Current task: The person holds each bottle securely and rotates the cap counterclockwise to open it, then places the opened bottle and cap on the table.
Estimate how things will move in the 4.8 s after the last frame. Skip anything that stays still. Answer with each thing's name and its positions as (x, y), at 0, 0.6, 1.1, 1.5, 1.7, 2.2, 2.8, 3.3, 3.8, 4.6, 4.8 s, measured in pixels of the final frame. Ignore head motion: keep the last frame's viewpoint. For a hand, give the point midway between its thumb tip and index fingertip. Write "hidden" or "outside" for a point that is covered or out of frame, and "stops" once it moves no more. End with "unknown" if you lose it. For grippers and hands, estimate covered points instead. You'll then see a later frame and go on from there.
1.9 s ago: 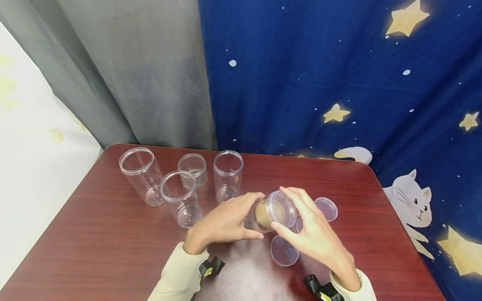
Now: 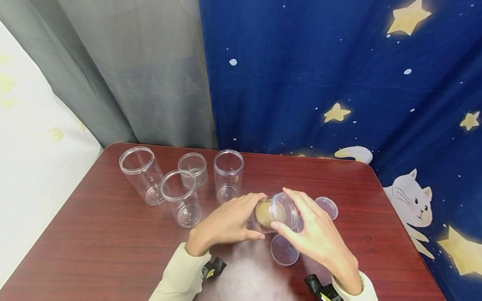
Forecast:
clear plastic jar: (265, 214) (264, 218) (263, 220) (262, 223) (262, 224) (262, 226) (257, 219) (256, 216) (253, 214) stops
clear plastic screw lid: (285, 212) (282, 214) (280, 216) (280, 219) (280, 222) (282, 223) (291, 217) (297, 203) (301, 194) (302, 186) (302, 187)
left hand: (261, 216) (261, 220) (261, 222) (261, 223) (261, 225) (261, 227) (255, 222) (251, 219) (249, 217) (246, 214) (246, 214)
right hand: (274, 207) (270, 212) (270, 217) (270, 222) (270, 226) (275, 227) (281, 217) (289, 202) (296, 194) (297, 186) (297, 187)

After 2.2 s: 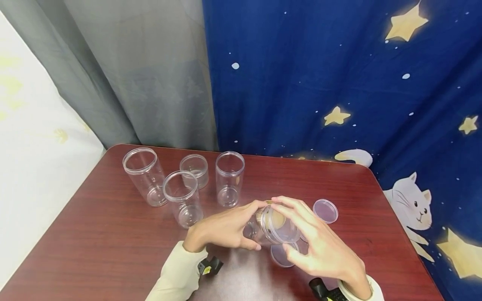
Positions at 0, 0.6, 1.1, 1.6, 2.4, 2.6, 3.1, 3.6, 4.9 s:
clear plastic jar: (263, 226) (258, 220) (256, 217) (254, 215) (252, 215) (250, 214) (246, 213) (243, 214) (242, 215)
clear plastic screw lid: (282, 223) (292, 218) (297, 203) (301, 195) (303, 187) (302, 189) (302, 189) (304, 191) (303, 196)
left hand: (261, 227) (256, 222) (252, 219) (249, 217) (247, 215) (246, 215) (242, 214) (238, 216) (235, 218)
right hand: (275, 227) (281, 217) (289, 203) (296, 195) (297, 187) (298, 189) (297, 189) (301, 190) (302, 199)

